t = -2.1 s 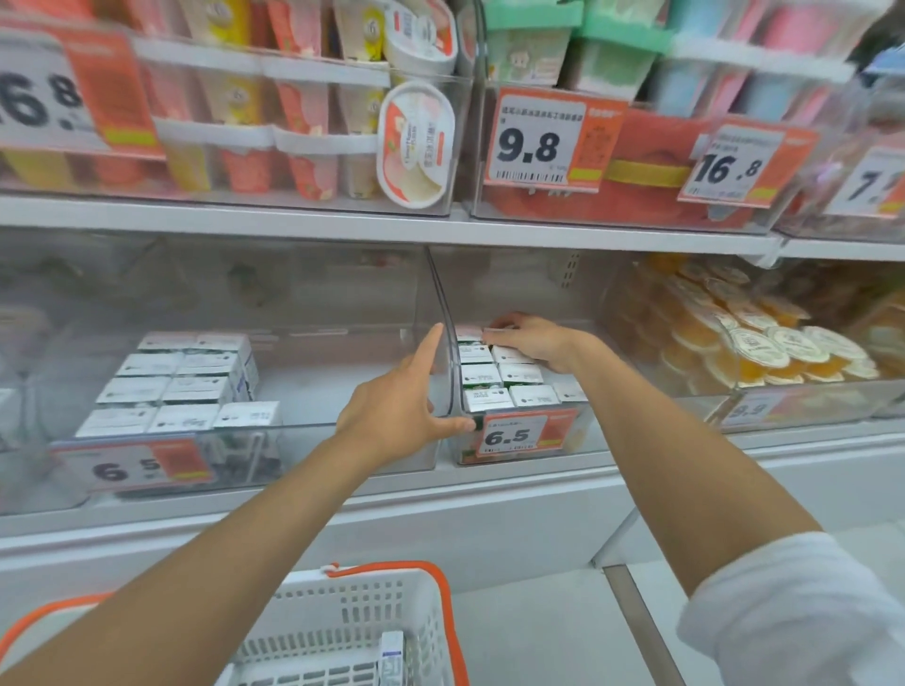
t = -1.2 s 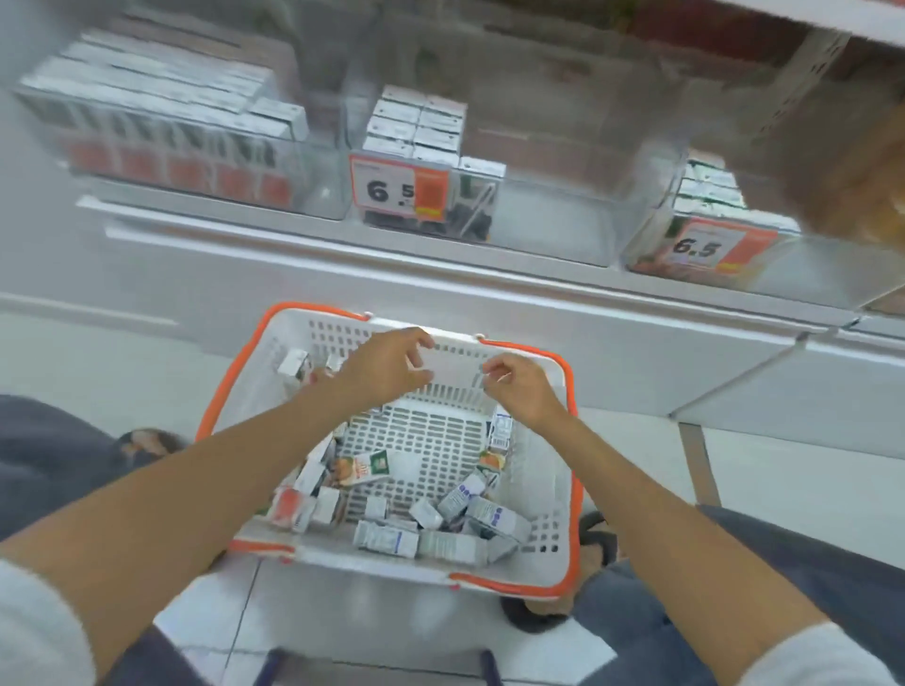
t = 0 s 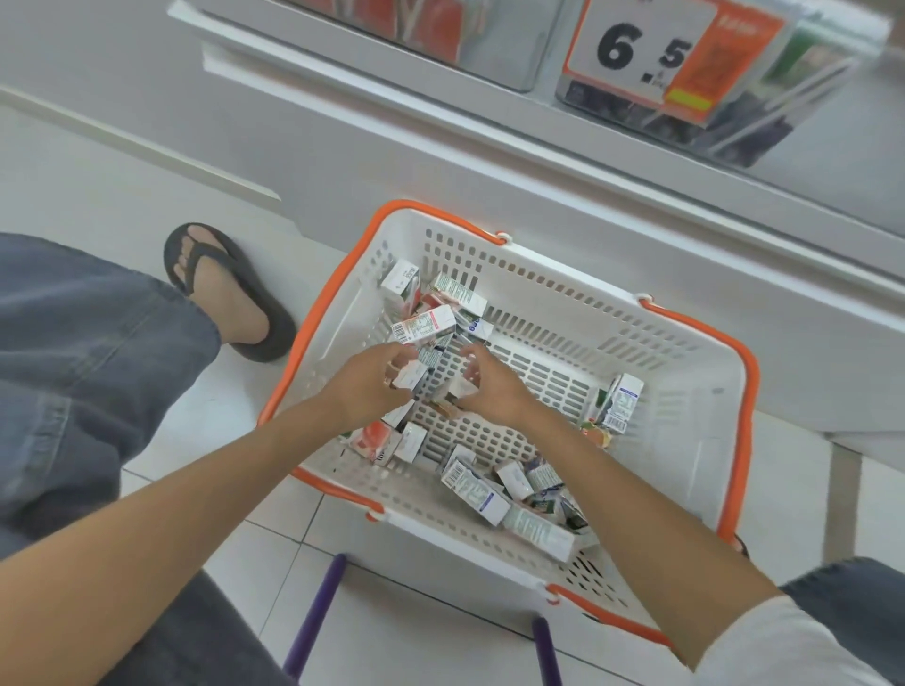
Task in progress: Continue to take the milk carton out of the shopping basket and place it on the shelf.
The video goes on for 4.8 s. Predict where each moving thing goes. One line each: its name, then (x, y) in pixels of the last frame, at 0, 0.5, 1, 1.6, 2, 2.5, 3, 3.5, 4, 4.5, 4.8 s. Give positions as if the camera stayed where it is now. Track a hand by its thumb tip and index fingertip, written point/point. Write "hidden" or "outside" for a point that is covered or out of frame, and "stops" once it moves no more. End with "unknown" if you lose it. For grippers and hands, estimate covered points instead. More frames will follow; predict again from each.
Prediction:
orange juice carton: (436, 376) (426, 392) (488, 339) outside outside outside outside hidden hidden hidden hidden
purple grape juice carton: (475, 491) (471, 488) (546, 376) outside outside stops
left hand: (413, 394)/(417, 352) (424, 406)/(422, 380) (500, 338)/(482, 302) outside outside outside outside (625, 358)/(628, 330) (453, 415)/(458, 401) (489, 435)/(493, 417) (489, 437)/(491, 419)
right hand: (457, 402)/(459, 355) (448, 504)/(453, 458) (542, 414)/(532, 359) outside outside outside outside (681, 398)/(677, 382) (559, 468)/(568, 448) (569, 447)/(570, 459) (553, 472)/(563, 441)

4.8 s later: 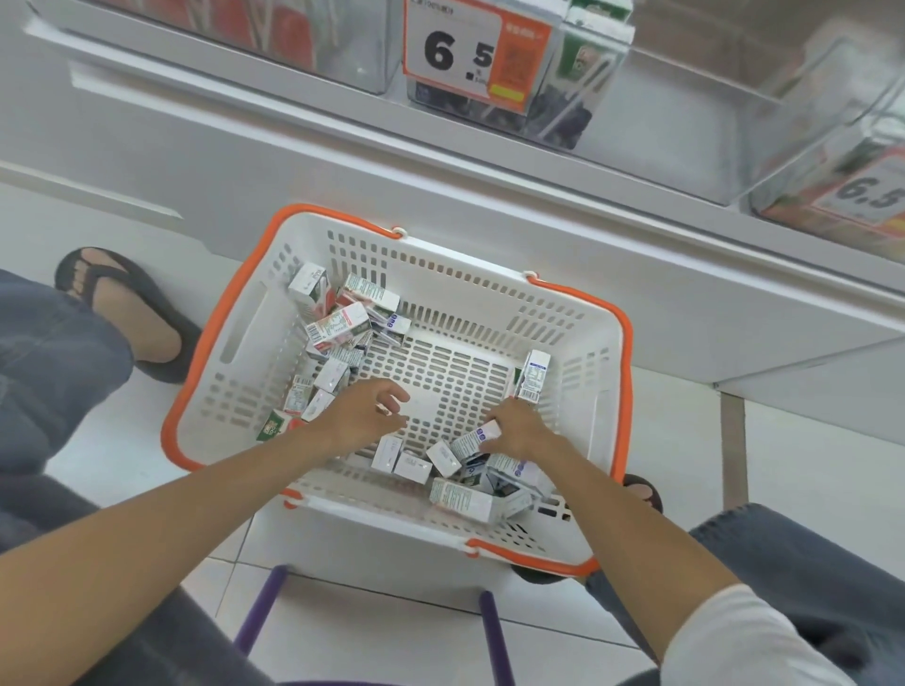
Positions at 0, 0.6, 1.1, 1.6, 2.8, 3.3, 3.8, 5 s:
purple grape juice carton: (475, 440) (424, 402) (426, 315) (485, 155) outside outside stops
purple grape juice carton: (518, 471) (500, 464) (473, 344) (523, 166) outside outside stops
orange juice carton: hidden hidden (507, 442) (507, 442) (507, 442) (507, 442) (502, 432) (418, 392)
left hand: (406, 418)/(407, 402) (423, 421)/(419, 392) (437, 327)/(433, 301) (535, 215)/(519, 169) (601, 42)/outside (552, 123)/(533, 69) (389, 375)/(387, 353) (429, 395)/(413, 396)
right hand: (478, 449)/(486, 420) (493, 469)/(500, 409) (482, 341)/(466, 280) (498, 153)/(506, 70) outside (619, 42)/(614, 49) (487, 426)/(507, 406) (505, 367)/(531, 352)

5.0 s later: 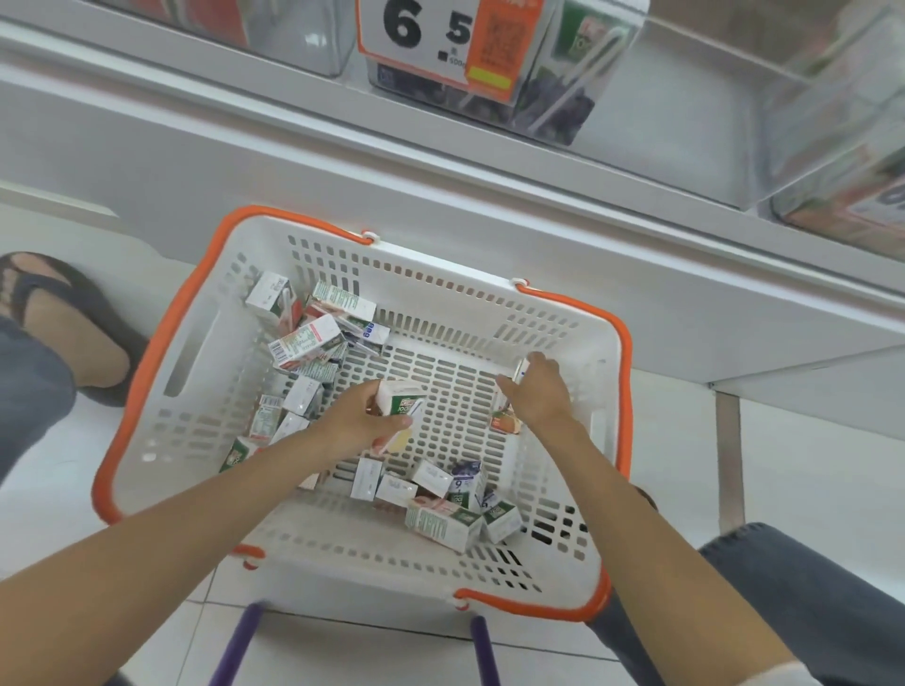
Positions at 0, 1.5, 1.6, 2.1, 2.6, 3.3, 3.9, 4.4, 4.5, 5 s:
orange juice carton: (397, 417) outside outside outside outside hidden hidden hidden hidden hidden
purple grape juice carton: (519, 376) (658, 73) stops
orange juice carton: (505, 416) (505, 416) (505, 416) (505, 416) (505, 416) (505, 416) (505, 416) (457, 387) (436, 365) (518, 315)
orange juice carton: hidden hidden hidden hidden hidden hidden (410, 408) (375, 389) (384, 379) (480, 297)
left hand: (410, 418)/(393, 419) (538, 85)/outside (663, 91)/outside outside outside (375, 376)/(369, 361) (416, 432)/(407, 421) (393, 389)/(373, 400) (405, 374)/(387, 382) (521, 382)/(511, 268)
right hand: (494, 379)/(521, 360) outside outside outside outside (439, 438)/(443, 411) (450, 362)/(439, 365) (441, 393)/(455, 360) (423, 372)/(436, 336) (500, 342)/(500, 229)

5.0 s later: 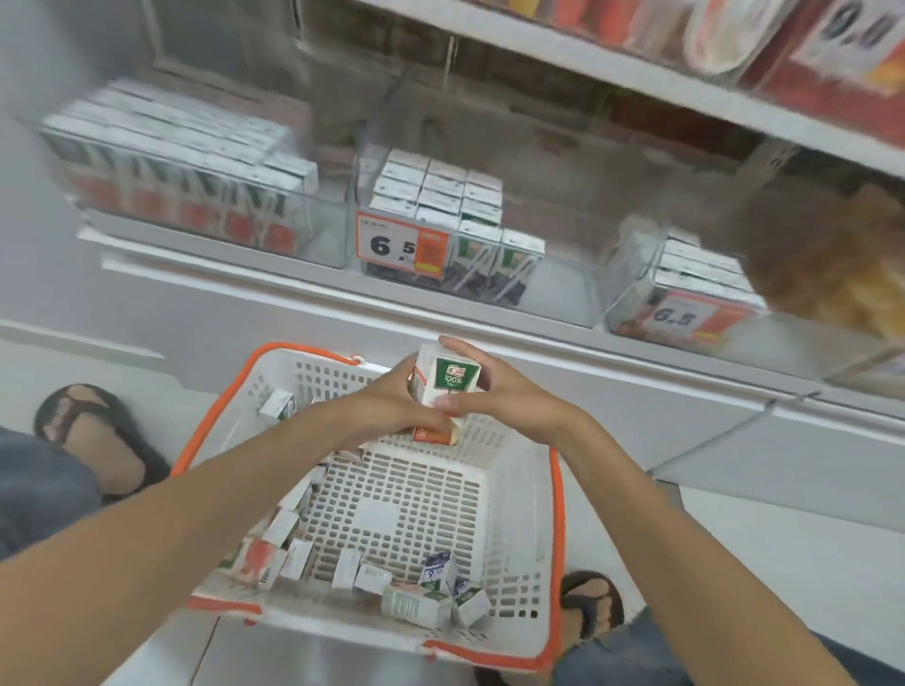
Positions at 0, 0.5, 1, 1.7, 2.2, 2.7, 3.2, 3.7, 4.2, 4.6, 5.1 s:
orange juice carton: (450, 393) (626, 273) (823, 261) (765, 329) stops
orange juice carton: (427, 385) (597, 262) (804, 247) (734, 254) hidden hidden hidden hidden hidden hidden hidden
orange juice carton: (416, 605) (416, 605) (416, 605) (416, 605) (416, 605) (416, 605) (416, 605) (322, 500) (344, 476) (424, 385) (208, 216)
pink peach juice carton: (373, 579) (373, 579) (373, 579) (373, 579) (373, 579) (373, 579) (371, 563) (368, 561) (394, 472) (480, 380) (303, 142)
left hand: (454, 434)/(448, 369) (624, 325)/(586, 223) (712, 305)/(706, 198) (703, 307)/(702, 220) (703, 301)/(704, 202) (430, 439)/(427, 408) (319, 511)/(317, 490) (333, 503)/(331, 481) (356, 482)/(350, 453) (452, 406)/(437, 366) (245, 243)/(229, 199)
right hand: (438, 409)/(437, 345) (614, 294)/(624, 230) (809, 274)/(853, 229) (759, 232)/(750, 239) (711, 236)/(721, 215) (473, 445)/(474, 425) (365, 583)/(371, 547) (358, 520)/(363, 491) (405, 469)/(398, 459) (473, 375)/(472, 352) (308, 150)/(319, 122)

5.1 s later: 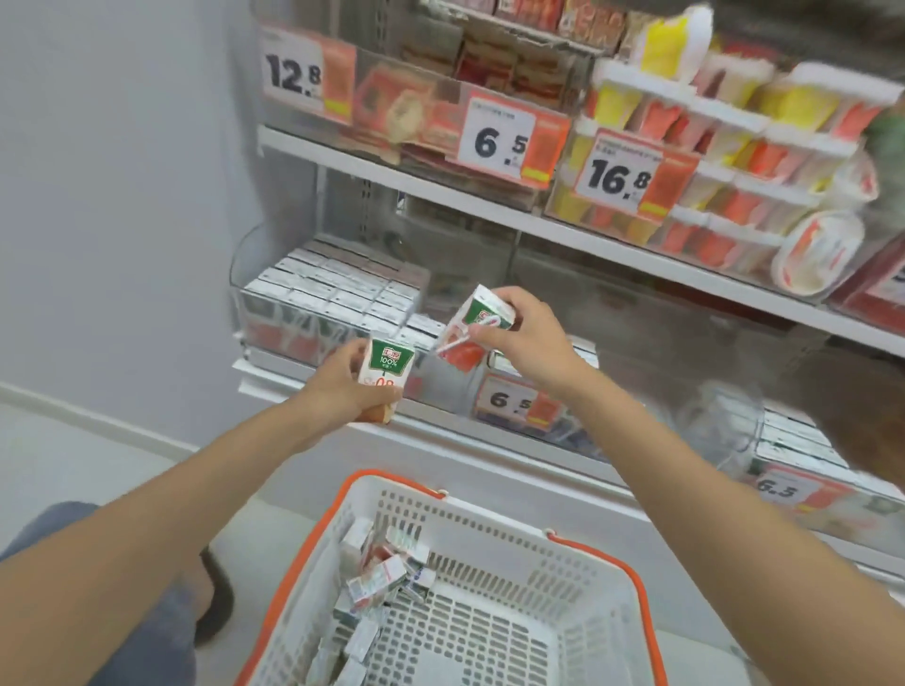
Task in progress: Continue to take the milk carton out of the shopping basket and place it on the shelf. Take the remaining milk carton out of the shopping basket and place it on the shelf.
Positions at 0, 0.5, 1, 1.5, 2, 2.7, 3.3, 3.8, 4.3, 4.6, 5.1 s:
orange juice carton: (383, 378) (342, 342) (486, 387) (884, 453) (874, 473) (891, 479) hidden hidden hidden hidden hidden
pink peach juice carton: (474, 328) (427, 326) (428, 314) stops
purple grape juice carton: outside outside outside outside outside outside outside (431, 682) (472, 607) (527, 549) (681, 400)
purple grape juice carton: outside outside outside outside outside outside outside outside (507, 618) (545, 557) (697, 414)
left hand: (400, 397)/(389, 358) (364, 358)/(348, 324) (491, 419)/(481, 353) (802, 493)/(775, 391) (764, 475)/(747, 372) (594, 552)/(597, 514) (418, 656)/(409, 630) outside/(419, 656) (488, 591)/(476, 574) (548, 612)/(532, 518) (675, 469)/(633, 353)
right hand: (469, 330)/(479, 309) (418, 329)/(417, 334) (481, 371)/(475, 338) (867, 464)/(875, 427) (859, 476)/(829, 453) (624, 577)/(613, 566) outside outside (493, 573)/(522, 597) (530, 550)/(530, 489) (687, 392)/(700, 359)

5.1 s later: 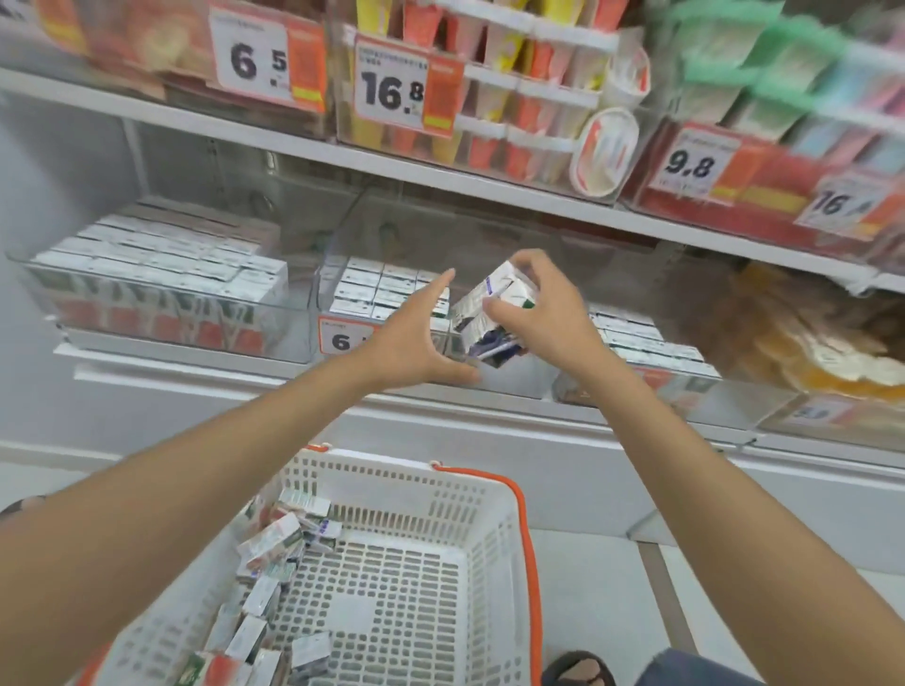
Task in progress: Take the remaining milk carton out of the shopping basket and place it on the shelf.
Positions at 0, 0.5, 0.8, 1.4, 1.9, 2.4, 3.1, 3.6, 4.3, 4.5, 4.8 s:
purple grape juice carton: (482, 311) (458, 298) (455, 297) (460, 296) (463, 299) (424, 297) (424, 297) (424, 297) (424, 297) (424, 297) hidden
purple grape juice carton: (502, 322) (462, 311) (457, 309) (454, 302) (421, 311) (421, 311) (421, 311) (421, 311) (421, 311) (421, 311) hidden
purple grape juice carton: (310, 653) (310, 653) (310, 653) (310, 653) (310, 653) (310, 653) (312, 634) (219, 535) (240, 489) (234, 412) (149, 300)
pink peach juice carton: (269, 540) (269, 540) (269, 540) (269, 540) (269, 540) (269, 540) (269, 540) (269, 540) (278, 499) (274, 421) (241, 258)
left hand: (482, 377)/(451, 275) (419, 354)/(410, 287) (421, 354)/(411, 287) (422, 355)/(409, 286) (417, 359)/(410, 282) (382, 342)/(377, 316) (259, 594)/(263, 568) (230, 549)/(230, 523) (249, 500)/(248, 476) (249, 428)/(250, 402) (168, 315)/(163, 298)
right hand: (487, 303)/(503, 270) (433, 316)/(452, 296) (429, 297)/(453, 291) (445, 294)/(450, 281) (427, 314)/(423, 294) (408, 308)/(421, 274) (313, 638)/(325, 619) (292, 550)/(300, 506) (287, 470)/(285, 455) (279, 398)/(272, 386) (249, 242)/(251, 223)

